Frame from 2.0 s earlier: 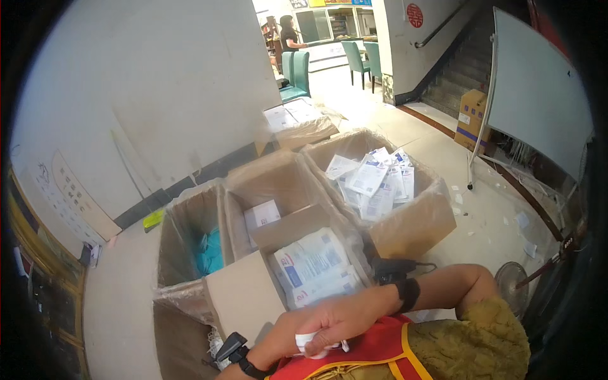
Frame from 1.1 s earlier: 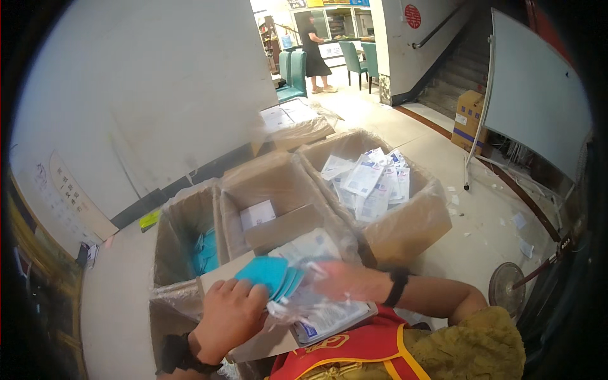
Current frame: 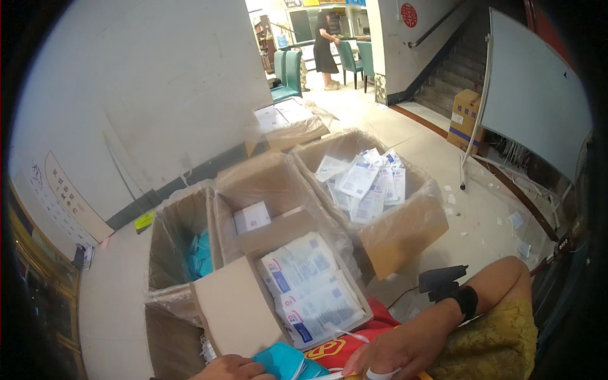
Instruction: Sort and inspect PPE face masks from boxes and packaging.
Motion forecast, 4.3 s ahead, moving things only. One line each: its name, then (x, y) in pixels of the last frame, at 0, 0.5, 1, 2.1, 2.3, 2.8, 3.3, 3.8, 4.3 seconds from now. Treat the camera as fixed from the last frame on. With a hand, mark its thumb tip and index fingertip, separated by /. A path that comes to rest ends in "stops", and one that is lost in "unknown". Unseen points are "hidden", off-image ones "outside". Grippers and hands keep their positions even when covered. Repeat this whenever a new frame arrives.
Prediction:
stack of teal face masks: (285, 364) (244, 263) (255, 235) (213, 303) (268, 287) (302, 275) (266, 273) (282, 308) (286, 353)
bundle of white elastic straps: (372, 374) (342, 254) (283, 298) (356, 273) (312, 273) (330, 246) (311, 314) (298, 286) (359, 357)
left hand: outside (237, 298)/(231, 289) (249, 269)/(242, 258) (212, 328)/(203, 306) (258, 301)/(251, 278) (254, 298)/(243, 277) (253, 296)/(259, 285) (277, 317)/(277, 297) outside/(268, 374)
right hand: outside (328, 257)/(321, 263) (275, 301)/(271, 303) (348, 283)/(350, 287) (312, 276)/(298, 276) (316, 265)/(299, 247) (320, 300)/(314, 311) (311, 303)/(308, 288) (374, 361)/(373, 348)

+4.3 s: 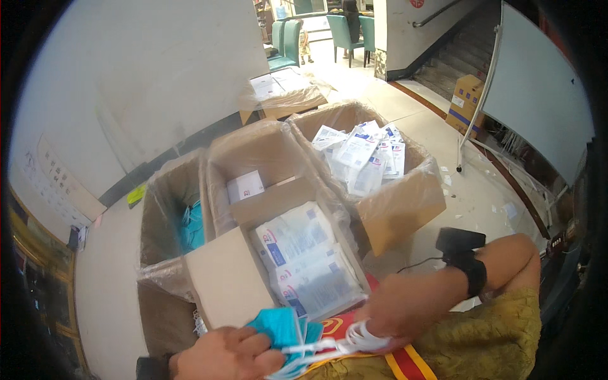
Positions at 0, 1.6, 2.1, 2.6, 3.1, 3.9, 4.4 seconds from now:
stack of teal face masks: (283, 332) (249, 218) (268, 224) (298, 318) (277, 351) (246, 210) (247, 222)
bundle of white elastic straps: (359, 339) (302, 256) (308, 271) (344, 329) (390, 339) (302, 225) (315, 241)
left hand: (264, 363)/(264, 356) (245, 250)/(245, 242) (264, 263)/(262, 249) (278, 347)/(289, 341) outside/(250, 379) (243, 255)/(237, 246) (248, 258)/(247, 245)
right hand: (375, 343)/(373, 329) (303, 259)/(303, 256) (309, 293)/(294, 287) (364, 329)/(358, 316) (394, 355)/(388, 340) (316, 221)/(299, 220) (306, 268)/(293, 259)

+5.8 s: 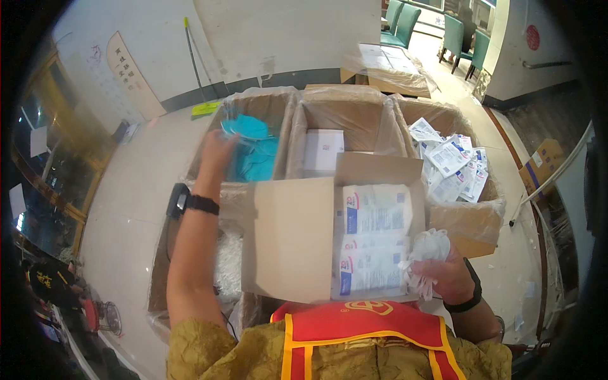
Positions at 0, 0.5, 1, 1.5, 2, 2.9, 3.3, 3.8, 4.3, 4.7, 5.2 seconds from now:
stack of teal face masks: (245, 127) (256, 161) (256, 161) (256, 161) hidden hidden hidden hidden hidden hidden hidden
bundle of white elastic straps: (427, 256) (380, 220) (369, 237) (132, 232) hidden hidden hidden hidden hidden hidden hidden
white printed mask packets: (372, 268) (372, 268) (372, 268) (372, 268) (374, 270) (374, 277) (382, 267) (381, 281) (405, 273) (379, 283) (387, 289)
bunch of teal face masks: hidden hidden hidden hidden hidden hidden (386, 266) (347, 236) (311, 208) (255, 260) (328, 297)
left hand: (230, 134)/(216, 132) (375, 242)/(365, 197) (361, 247)/(361, 205) (132, 235)/(121, 226) (215, 229)/(210, 208) (353, 246)/(350, 254) (323, 205)/(321, 219) (349, 273)/(359, 260) (264, 225)/(262, 215) (226, 209)/(229, 208) (360, 257)/(356, 255)
right hand: (418, 269)/(410, 252) (393, 222)/(367, 215) (360, 283)/(342, 241) (399, 272)/(390, 263) (380, 251)/(374, 238) (368, 261)/(373, 256) (378, 304)/(378, 299) (389, 267)/(396, 263) (415, 246)/(419, 244) (369, 255)/(372, 246) (380, 261)/(385, 256)

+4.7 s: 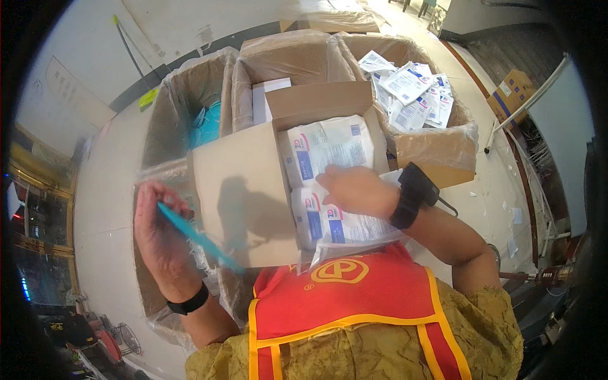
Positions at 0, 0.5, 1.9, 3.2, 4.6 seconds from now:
white printed mask packets: (351, 226) (360, 232) (380, 212) (353, 229) (365, 234)
bunch of teal face masks: (198, 236) (288, 257) (275, 191) (264, 245) (261, 236)
left hand: (153, 190)/(157, 189) (312, 204)/(308, 202) (233, 199)/(228, 186) (283, 191)/(276, 181) (270, 188)/(271, 173)
right hand: (330, 198)/(331, 188) (337, 203)/(341, 196) (387, 165)/(394, 167) (333, 203)/(333, 189) (374, 208)/(373, 206)

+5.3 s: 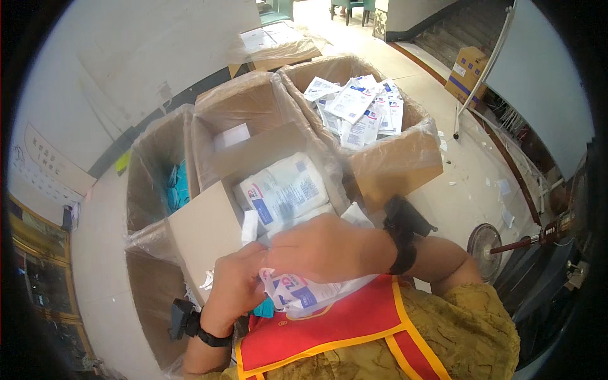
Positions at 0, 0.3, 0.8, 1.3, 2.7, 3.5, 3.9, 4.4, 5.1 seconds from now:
white printed mask packets: (313, 283) (339, 256) (368, 89) (344, 107) stops
bunch of teal face masks: (263, 306) (246, 252) (220, 241) (202, 259) (261, 291) (231, 279) (255, 304) (251, 292) (205, 280)
white printed mask packets: hidden hidden (305, 241) (305, 241) (308, 252) (300, 238) (314, 253) (307, 241) (313, 207)
left hand: (272, 274)/(272, 258) (225, 260)/(224, 246) (197, 234)/(185, 223) (135, 224)/(160, 245) (257, 237)/(260, 240) (230, 226)/(226, 216) (271, 265)/(275, 248) (252, 248)/(249, 243) (156, 252)/(170, 253)
right hand: (284, 273)/(277, 267) (335, 232)/(332, 218) (391, 71)/(383, 72) (327, 124)/(321, 130) (277, 244)/(276, 234) (307, 233)/(303, 226) (296, 244)/(289, 238) (298, 220)/(294, 215) (275, 193)/(269, 180)

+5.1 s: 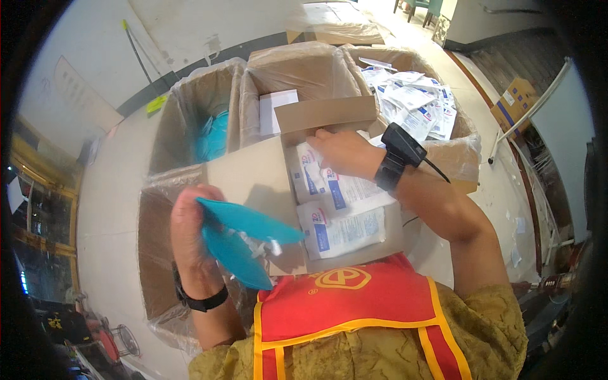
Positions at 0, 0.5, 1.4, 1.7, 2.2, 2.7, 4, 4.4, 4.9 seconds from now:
bunch of teal face masks: (239, 239) (251, 245) (315, 251) (310, 252) (263, 215) (298, 263) (311, 271) (301, 268) (299, 277)
white printed mask packets: (353, 188) (362, 206) (374, 243) (369, 240) (364, 221) (370, 239) (377, 243) (381, 228) (370, 243)
left hand: (189, 198)/(204, 202) (235, 209)/(232, 198) (320, 208)/(320, 205) (312, 201)/(311, 205) (250, 154)/(250, 161) (316, 230)/(328, 206) (342, 248)/(347, 227) (323, 237)/(326, 215) (322, 240)/(322, 220)
right hand: (325, 164)/(321, 149) (338, 174)/(337, 165) (347, 212)/(345, 204) (339, 214)/(337, 208) (378, 278)/(370, 276) (370, 213)/(364, 204) (362, 233)/(353, 230) (403, 203)/(394, 195) (389, 223)/(389, 216)

